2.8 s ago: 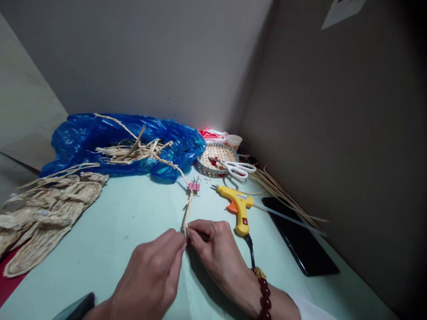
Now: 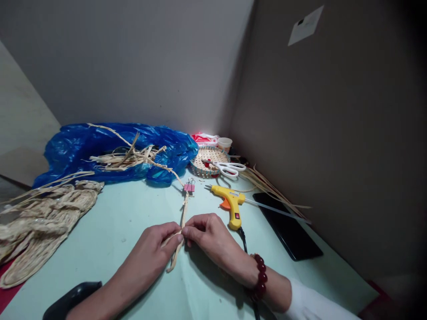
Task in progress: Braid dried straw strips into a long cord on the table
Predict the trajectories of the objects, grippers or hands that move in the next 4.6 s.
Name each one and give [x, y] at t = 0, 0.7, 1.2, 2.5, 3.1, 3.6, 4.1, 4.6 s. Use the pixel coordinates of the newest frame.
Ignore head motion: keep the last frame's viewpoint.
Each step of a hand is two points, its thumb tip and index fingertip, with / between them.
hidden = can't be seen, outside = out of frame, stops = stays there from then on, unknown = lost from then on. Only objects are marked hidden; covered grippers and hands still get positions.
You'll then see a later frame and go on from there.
left hand: [184, 233]/[181, 248] [186, 255]/[191, 264] [188, 231]/[181, 246] [187, 235]/[178, 247] [179, 238]/[167, 259] [182, 258]/[185, 267] [185, 229]/[183, 239] [190, 239]/[180, 254]
right hand: [185, 231]/[187, 245] [184, 234]/[180, 242] [189, 236]/[186, 245] [182, 238]/[186, 237] [188, 237]/[192, 253] [188, 241]/[200, 251] [183, 237]/[180, 256] [194, 243]/[203, 256]

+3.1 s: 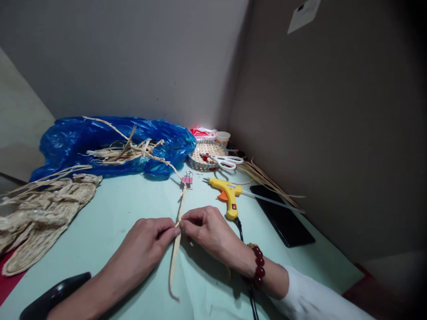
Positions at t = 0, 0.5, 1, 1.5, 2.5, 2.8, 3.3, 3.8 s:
left hand: [178, 228]/[166, 247] [181, 246]/[184, 255] [183, 219]/[181, 229] [188, 228]/[179, 242] [188, 230]/[187, 230] [187, 232]/[182, 222] [186, 236]/[179, 239] [176, 236]/[177, 248]
right hand: [186, 226]/[190, 241] [186, 229]/[197, 239] [182, 226]/[178, 243] [192, 232]/[201, 243] [183, 231]/[187, 241] [184, 233]/[189, 239] [186, 231]/[184, 237] [186, 230]/[183, 235]

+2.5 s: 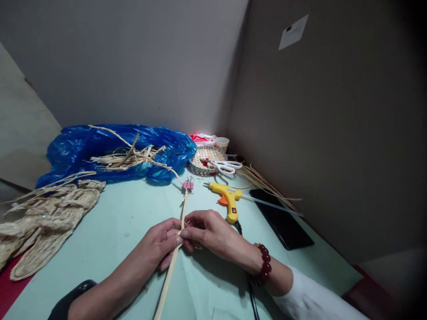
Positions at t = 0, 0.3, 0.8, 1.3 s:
left hand: [190, 233]/[189, 233] [189, 235]/[183, 225] [187, 238]/[181, 242] [178, 239]/[179, 251]

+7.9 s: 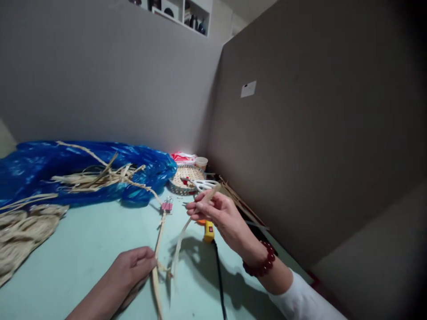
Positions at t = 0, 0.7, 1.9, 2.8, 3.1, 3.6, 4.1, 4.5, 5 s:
flat dried straw strip: [185, 228] [175, 280] [173, 243] [160, 264] [162, 264] [163, 262] [166, 259] [161, 264] [162, 259]
right hand: [199, 201]/[198, 199] [196, 314]/[175, 315] [170, 243]/[173, 262] [165, 265]/[166, 278] [169, 269]/[175, 280] [169, 267]/[175, 277] [171, 254]/[166, 271] [166, 264]/[165, 278] [168, 256]/[172, 269]

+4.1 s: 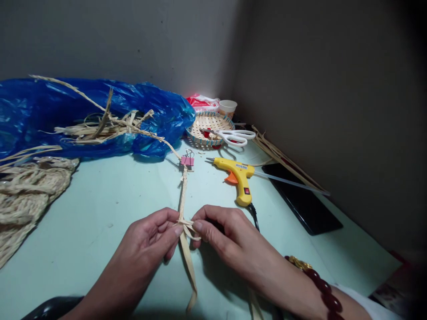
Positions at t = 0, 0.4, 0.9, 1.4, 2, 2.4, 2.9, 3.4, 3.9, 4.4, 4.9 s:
braided straw cord: [183, 195] [182, 196] [183, 195] [183, 194] [182, 194] [181, 194] [180, 194] [181, 195] [179, 194] [171, 199] [176, 192]
flat dried straw strip: [192, 226] [187, 232] [188, 226] [189, 230] [185, 227] [189, 224] hidden hidden hidden [148, 307] [160, 288]
left hand: [189, 225]/[187, 232] [186, 227]/[182, 237] [185, 222]/[186, 235] [187, 230]/[186, 237] [186, 222]/[183, 237] [184, 219]/[184, 228] [186, 220]/[183, 238] [190, 226]/[190, 241] [182, 217]/[188, 230] [178, 220]/[180, 238] [179, 222]/[180, 225]
right hand: [199, 221]/[194, 240] [194, 234]/[194, 248] [196, 225]/[201, 237] [194, 223]/[194, 236] [189, 232]/[190, 246] [189, 230]/[188, 225] [198, 237]/[193, 241] [198, 235]/[187, 237] [189, 247]/[178, 238] [163, 302]/[152, 273] [168, 231]/[175, 243]

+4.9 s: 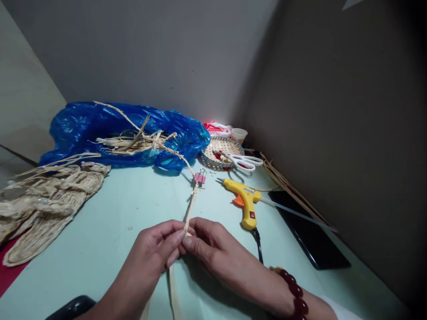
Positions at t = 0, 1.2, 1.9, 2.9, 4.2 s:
left hand: [193, 232]/[191, 236] [182, 284]/[203, 261] [195, 237]/[191, 248] [193, 242]/[187, 259] [196, 274]/[191, 291]
right hand: [184, 238]/[187, 251] [192, 238]/[193, 246] [195, 242]/[191, 250] [195, 235]/[194, 243] [187, 254]/[186, 257]

